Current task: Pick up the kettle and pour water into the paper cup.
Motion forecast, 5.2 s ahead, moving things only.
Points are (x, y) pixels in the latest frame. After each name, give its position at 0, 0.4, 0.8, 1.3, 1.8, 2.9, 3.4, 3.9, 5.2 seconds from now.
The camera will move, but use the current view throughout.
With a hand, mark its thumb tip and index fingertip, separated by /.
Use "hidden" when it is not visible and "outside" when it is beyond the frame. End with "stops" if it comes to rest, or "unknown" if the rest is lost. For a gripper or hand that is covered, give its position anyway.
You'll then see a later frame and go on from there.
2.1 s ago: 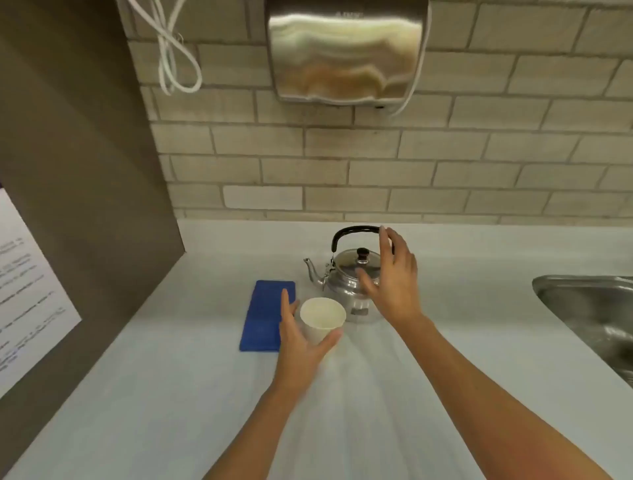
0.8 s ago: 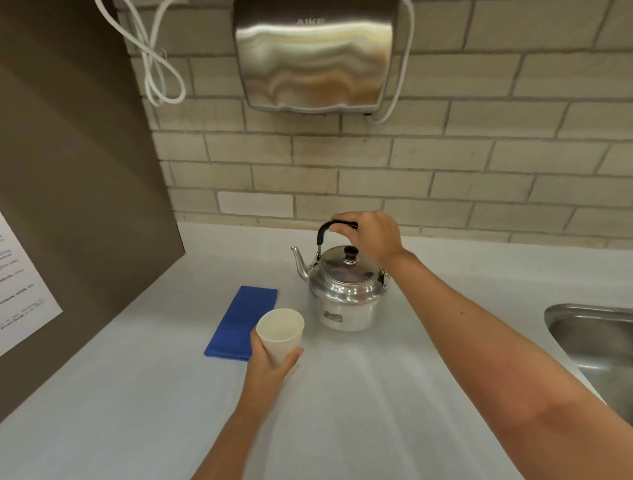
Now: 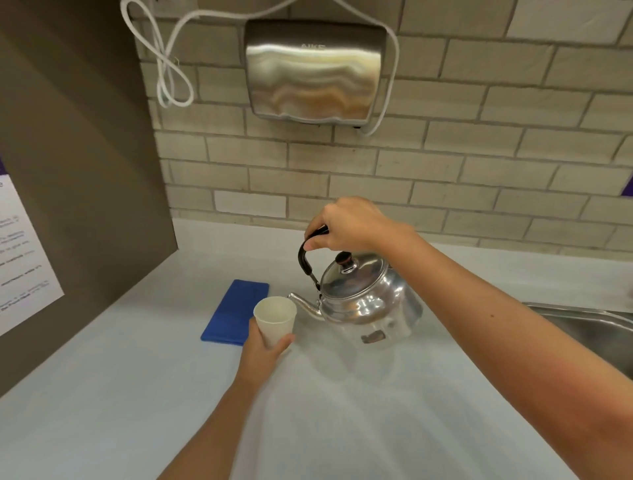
silver kettle with black handle: (366, 297) (363, 293) (365, 292) (364, 293) (364, 293) (362, 292) (361, 292) (360, 290) (335, 283)
right hand: (302, 241)/(304, 235) (291, 246)/(294, 238) (290, 243)/(294, 236) (289, 244)/(293, 236) (290, 246)/(294, 238) (282, 251)/(287, 243) (280, 251)/(286, 243) (281, 250)/(286, 243) (320, 222)/(320, 220)

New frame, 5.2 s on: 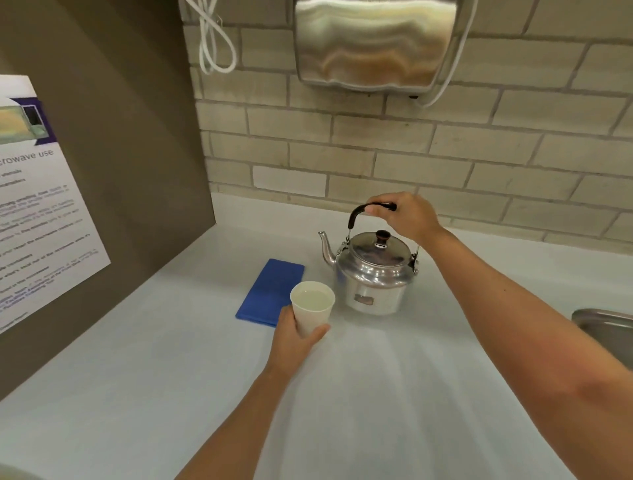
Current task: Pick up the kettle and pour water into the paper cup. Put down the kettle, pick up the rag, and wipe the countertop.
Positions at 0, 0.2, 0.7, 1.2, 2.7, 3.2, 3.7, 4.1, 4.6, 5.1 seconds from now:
silver kettle with black handle: (376, 271) (361, 270) (349, 272) stops
blue folded rag: (270, 292) (270, 292) (270, 292) (270, 292) (205, 364) (282, 442) (414, 440) (375, 357) (388, 370) (364, 405)
left hand: (329, 326)/(304, 303) (330, 327)/(306, 304) (330, 327)/(306, 302) (316, 338)/(300, 300) (233, 353)/(244, 326) (311, 420)/(307, 380) (449, 428)/(432, 385) (403, 344)/(392, 318) (417, 359)/(414, 333) (393, 390)/(386, 358)
right hand: (365, 205)/(364, 203) (353, 207)/(352, 207) (338, 215)/(339, 214) (369, 284)/(373, 257) (379, 355)/(384, 334) (412, 363)/(408, 341) (472, 367)/(460, 344) (484, 371)/(472, 347) (485, 369)/(472, 346) (461, 373)/(461, 348)

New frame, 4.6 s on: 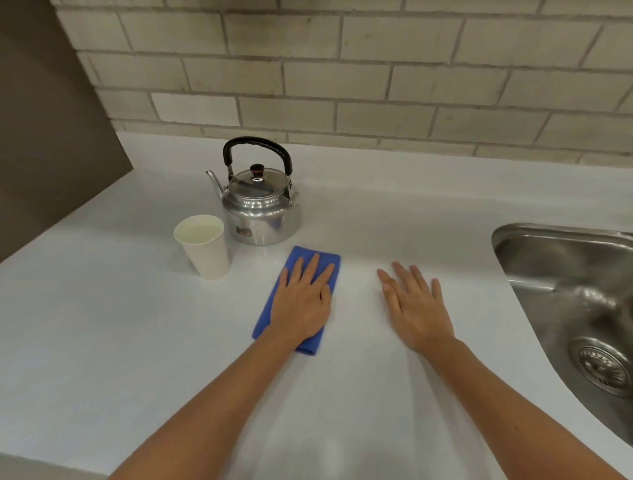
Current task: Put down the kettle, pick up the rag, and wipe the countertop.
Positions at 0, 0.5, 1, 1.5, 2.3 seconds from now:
blue folded rag: (299, 299) (262, 334) (205, 367) (124, 253) (155, 237)
left hand: (323, 285)/(325, 260) (287, 315)/(287, 286) (235, 342)/(244, 309) (144, 239)/(147, 223) (176, 226)/(184, 210)
right hand: (387, 288)/(380, 267) (363, 294)/(370, 271) (292, 295)/(300, 270) (283, 262)/(289, 244) (290, 252)/(298, 239)

